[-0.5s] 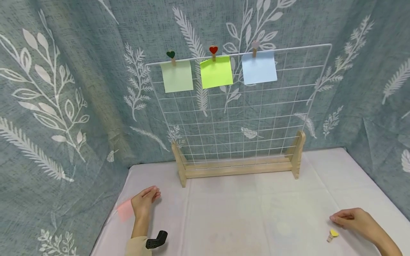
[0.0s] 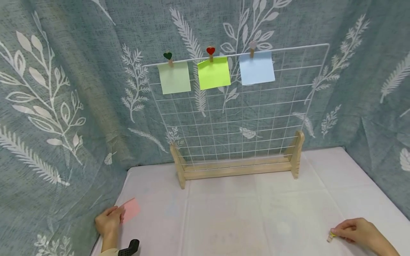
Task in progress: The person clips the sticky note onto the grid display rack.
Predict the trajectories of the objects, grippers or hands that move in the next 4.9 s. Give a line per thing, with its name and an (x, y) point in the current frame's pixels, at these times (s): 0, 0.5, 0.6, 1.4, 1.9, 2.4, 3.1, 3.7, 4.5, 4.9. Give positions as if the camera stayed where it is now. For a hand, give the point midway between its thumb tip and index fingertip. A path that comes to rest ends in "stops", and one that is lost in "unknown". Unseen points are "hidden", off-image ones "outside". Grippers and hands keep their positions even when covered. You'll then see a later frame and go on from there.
pink sticky note: (129, 210) (130, 210) (131, 210) (157, 191) (193, 172) (220, 157) (261, 131) (288, 110) (298, 73) (294, 74)
wooden clothespin with yellow heart: (331, 235) (329, 236) (327, 233) (317, 216) (311, 214) (317, 163) (311, 118) (312, 87) (322, 56) (313, 40)
left hand: (116, 205) (115, 207) (118, 207) (143, 184) (174, 165) (202, 147) (240, 122) (264, 100) (270, 67) (270, 64)

